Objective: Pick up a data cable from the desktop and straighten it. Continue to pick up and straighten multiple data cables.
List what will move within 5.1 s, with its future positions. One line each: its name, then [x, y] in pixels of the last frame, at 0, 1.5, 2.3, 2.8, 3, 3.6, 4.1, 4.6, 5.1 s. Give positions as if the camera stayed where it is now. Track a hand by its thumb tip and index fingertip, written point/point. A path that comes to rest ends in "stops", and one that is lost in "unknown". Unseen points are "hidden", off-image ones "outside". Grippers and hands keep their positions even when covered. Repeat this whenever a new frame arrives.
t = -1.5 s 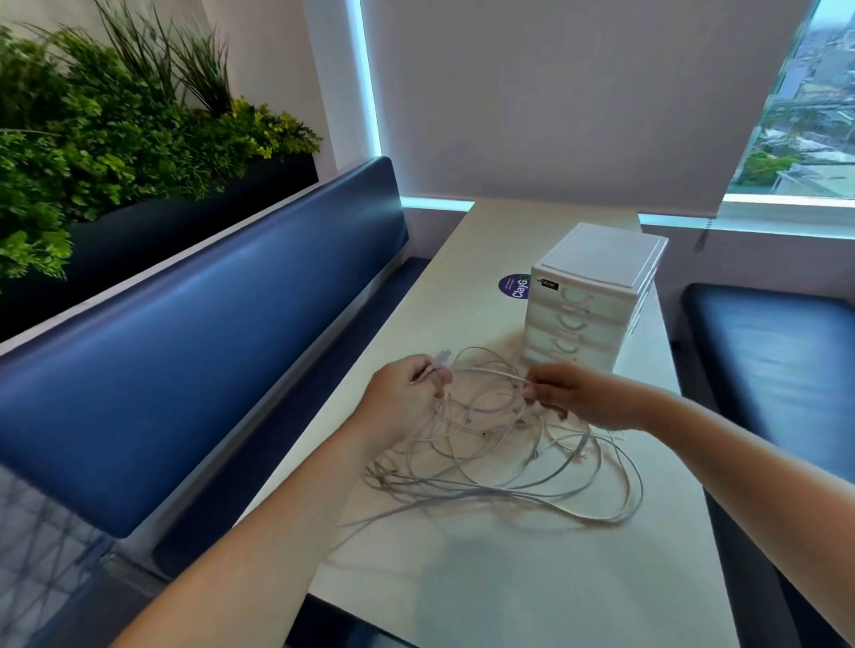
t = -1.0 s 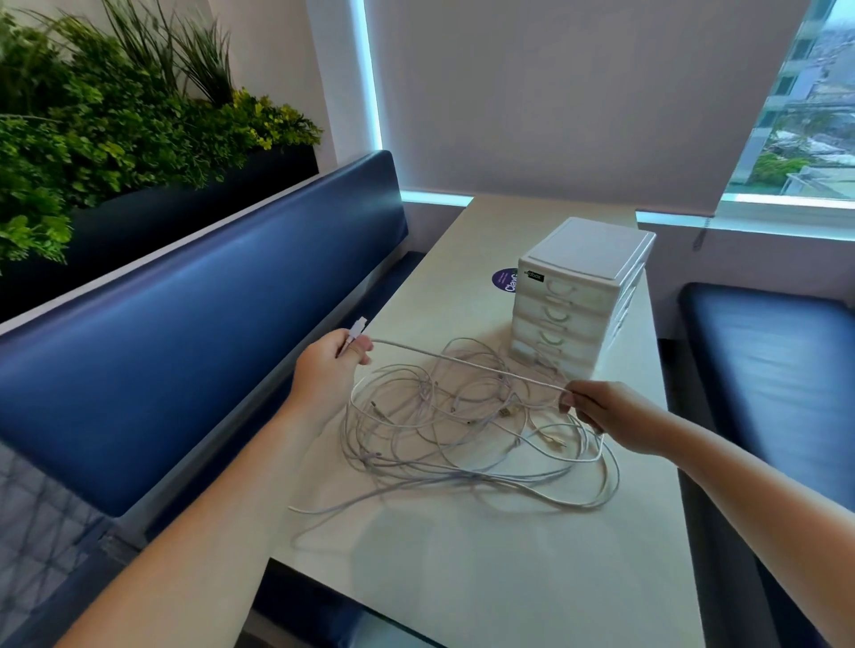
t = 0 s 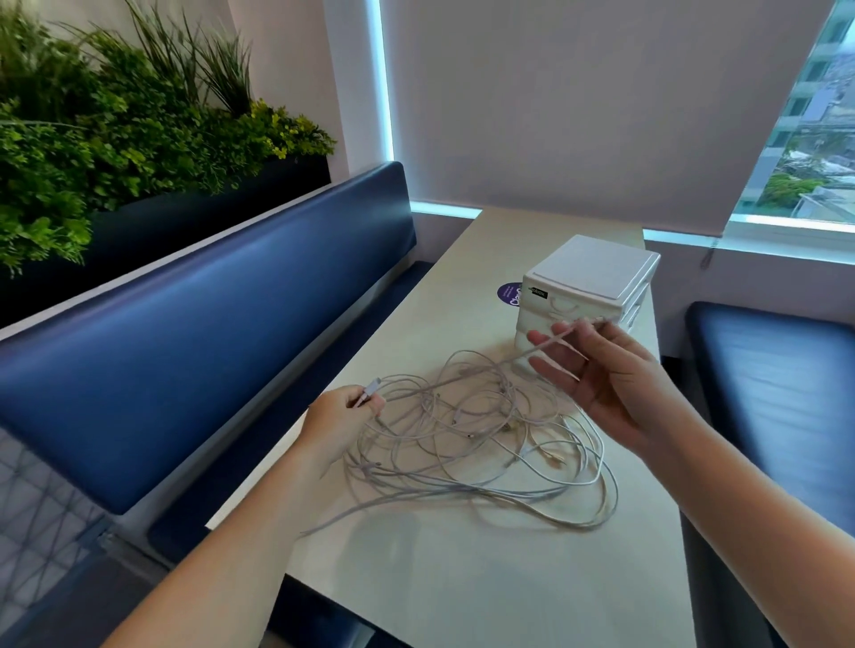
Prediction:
white data cable: [468, 375] [434, 419] [383, 361] [383, 354] [392, 352] [385, 312] [396, 329] [388, 348] [368, 372]
white data cable: hidden [453, 351] [424, 332] [426, 330] [415, 324] [391, 315] [401, 332] [392, 344] [356, 370]
left hand: [380, 397]/[380, 414] [444, 301]/[464, 304] [352, 201]/[374, 210] [328, 165]/[353, 180] [354, 175]/[377, 191] [272, 148]/[300, 160] [264, 168]/[292, 180] [375, 240]/[390, 262] [435, 296]/[412, 319]
right hand: [577, 328]/[570, 327] [457, 358]/[458, 383] [464, 389]/[467, 414] [466, 385]/[471, 401] [421, 360]/[430, 331] [437, 389]/[444, 411] [471, 414]/[486, 435] [433, 350]/[456, 376] [423, 315]/[444, 337]

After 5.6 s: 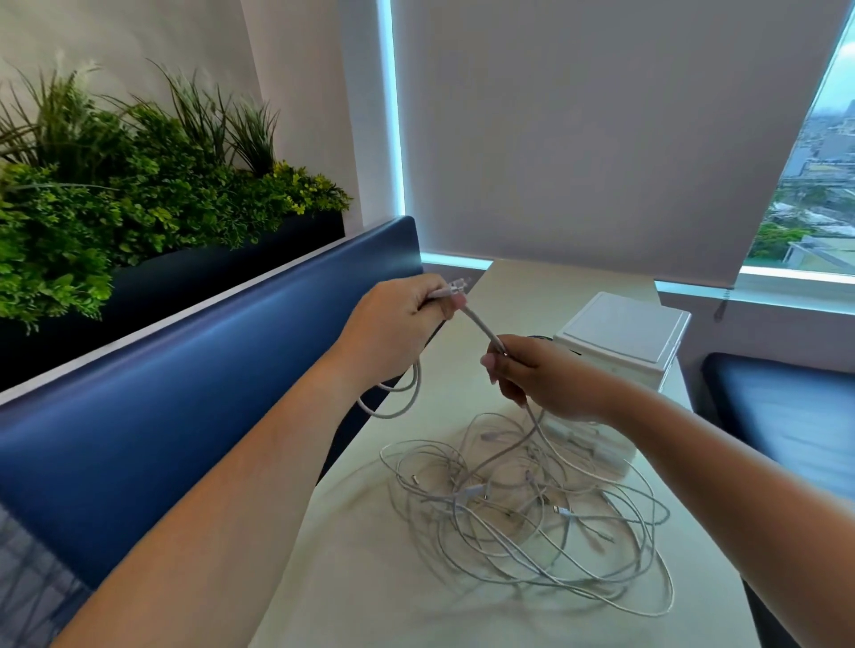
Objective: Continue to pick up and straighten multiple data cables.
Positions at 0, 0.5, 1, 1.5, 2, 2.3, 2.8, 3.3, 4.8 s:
white data cable: [481, 325] [453, 311] [441, 320] [487, 177] [472, 275] [447, 344] [446, 351] [501, 431] [497, 323]
white data cable: [484, 325] [458, 308] [446, 318] [500, 164] [486, 271] [452, 345] [451, 355] [507, 415] [500, 319]
left hand: [461, 291]/[452, 322] [368, 188]/[377, 225] [335, 183]/[349, 220] [351, 234]/[363, 268] [334, 249]/[349, 280] [320, 242]/[337, 273] [288, 240]/[320, 257] [492, 344]/[472, 357] [451, 287]/[453, 323]
right hand: [481, 352]/[494, 379] [501, 400]/[512, 425] [511, 423]/[521, 447] [553, 279]/[548, 308] [541, 376]/[551, 405] [548, 436]/[550, 457] [578, 449]/[594, 476] [528, 412]/[550, 439] [525, 386]/[520, 404]

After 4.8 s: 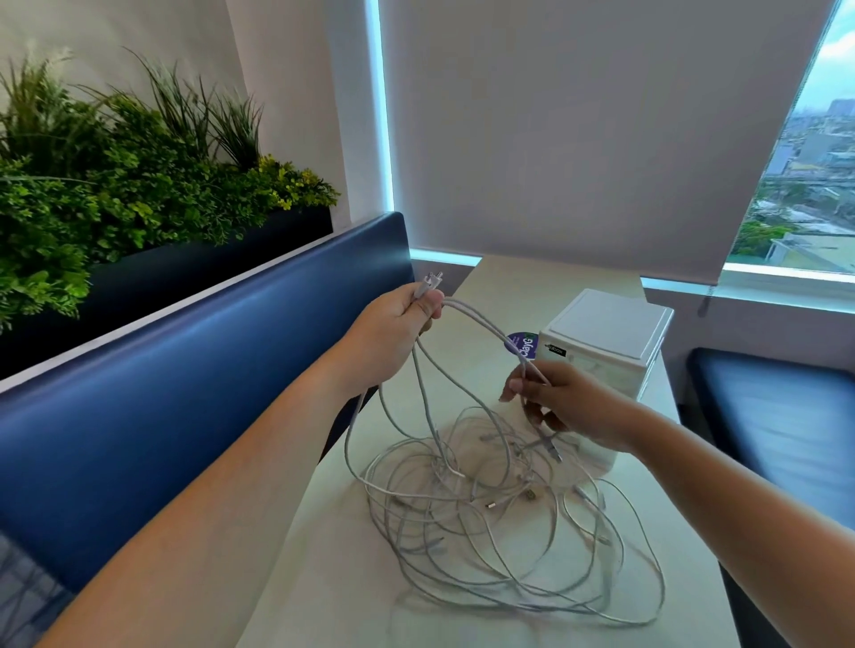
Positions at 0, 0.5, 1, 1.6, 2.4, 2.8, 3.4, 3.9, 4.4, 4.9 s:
white data cable: [481, 321] [472, 352] [467, 358] [456, 366] [340, 469] [348, 451] [319, 409] [414, 533] [456, 466] [358, 583]
white data cable: [484, 317] [477, 351] [472, 360] [460, 366] [357, 434] [380, 420] [326, 412] [424, 525] [461, 467] [353, 553]
left hand: [434, 284]/[436, 321] [418, 275]/[422, 310] [402, 275]/[408, 309] [386, 304]/[384, 334] [348, 266]/[355, 299] [360, 238]/[353, 273] [171, 194]/[190, 239] [476, 466]/[456, 457] [384, 373]/[384, 393] [351, 394]/[336, 424]
right hand: [509, 383]/[505, 401] [497, 410]/[514, 438] [512, 418]/[538, 452] [518, 417]/[523, 433] [618, 543]/[584, 533] [380, 466]/[398, 372] [417, 483]/[442, 517] [466, 450]/[484, 487] [519, 559]/[556, 606] outside

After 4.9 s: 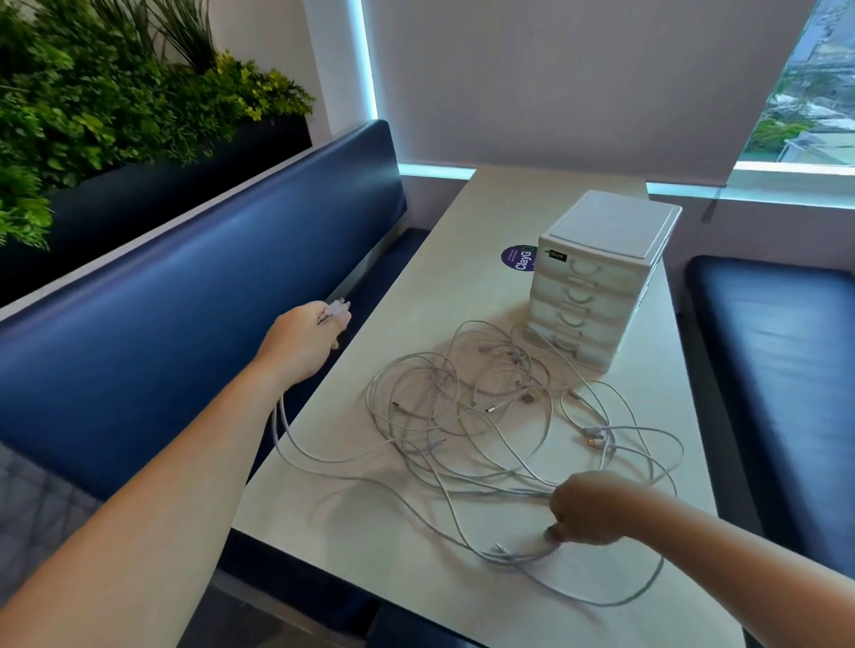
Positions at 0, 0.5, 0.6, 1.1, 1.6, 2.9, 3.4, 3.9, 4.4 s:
white data cable: [367, 480] [366, 452] [365, 452] [361, 461] [356, 467] [400, 422] [393, 401] [394, 383] [364, 346]
white data cable: [361, 454] [372, 438] [371, 437] [361, 454] [361, 451] [400, 412] [368, 390] [377, 372] [377, 334]
white data cable: hidden hidden hidden hidden [417, 450] [444, 276] [415, 319] [408, 296] [395, 318]
left hand: [344, 308]/[332, 338] [329, 305]/[311, 335] [328, 308]/[309, 336] [312, 322]/[292, 352] [306, 332]/[292, 361] [351, 255]/[365, 278] [388, 239]/[411, 263] [397, 220]/[415, 250] [321, 127]/[345, 159]
right hand: [545, 531]/[571, 524] [491, 461]/[488, 451] [468, 449]/[461, 434] [399, 454]/[413, 442] [417, 445]/[428, 439] [439, 223]/[433, 208] [404, 277]/[395, 287] [402, 322]/[401, 332] [426, 369]/[430, 381]

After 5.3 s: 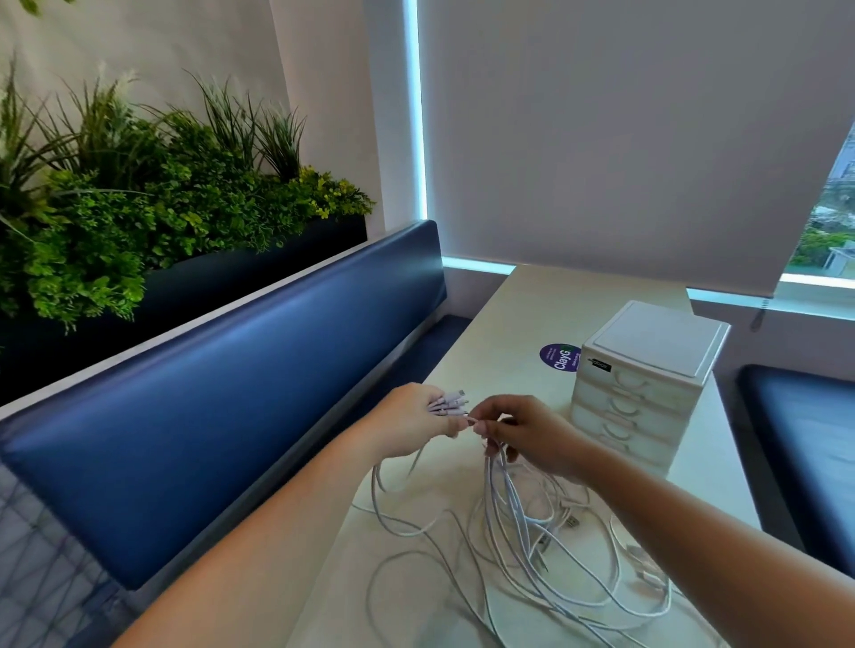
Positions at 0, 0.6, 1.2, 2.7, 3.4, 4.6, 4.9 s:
white data cable: [425, 532] [422, 492] [424, 502] [402, 478] [399, 478] [403, 460] [411, 448]
white data cable: [421, 528] [422, 488] [431, 496] [409, 463] [413, 468] [410, 446] [411, 432]
white data cable: [472, 421] [469, 411] [505, 364] [521, 264] [549, 201] [395, 382] [408, 379]
left hand: [469, 423]/[448, 432] [453, 349]/[436, 351] [450, 349]/[430, 363] [377, 270]/[376, 289] [383, 283]/[386, 297] [357, 247]/[367, 280] [317, 238]/[341, 274]
right hand: [474, 426]/[471, 428] [498, 484]/[496, 478] [517, 418]/[514, 428] [579, 378]/[568, 387] [579, 319]/[563, 309] [405, 395]/[421, 432] [430, 403]/[452, 441]

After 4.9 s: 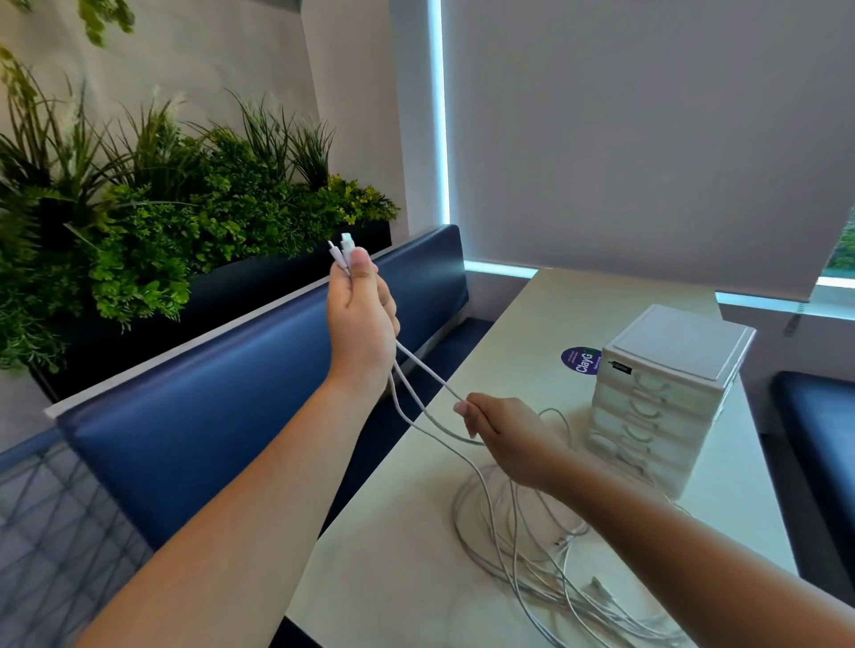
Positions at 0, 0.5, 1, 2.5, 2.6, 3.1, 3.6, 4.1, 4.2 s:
white data cable: [438, 440] [441, 446] [425, 445] [436, 426] [442, 420] [443, 398] [453, 411] [446, 401] [447, 401]
white data cable: [438, 425] [441, 431] [432, 431] [439, 407] [444, 403] [452, 385] [460, 405] [450, 401] [451, 401]
white data cable: [436, 377] [444, 387] [436, 391] [445, 382] [450, 378] [460, 374] [468, 380] [454, 401] [455, 402]
left hand: [356, 249]/[377, 282] [346, 246]/[369, 277] [290, 225]/[314, 253] [299, 173]/[325, 206] [304, 156]/[336, 194] [356, 143]/[377, 187] [360, 154]/[379, 193] [326, 193]/[353, 222] [327, 203]/[353, 231]
right hand: [455, 400]/[475, 436] [476, 419]/[486, 446] [502, 443]/[527, 479] [511, 467]/[524, 496] [508, 465]/[512, 474] [469, 421]/[483, 434] [497, 438]/[483, 434] [499, 490]/[523, 520] [505, 490]/[530, 516]

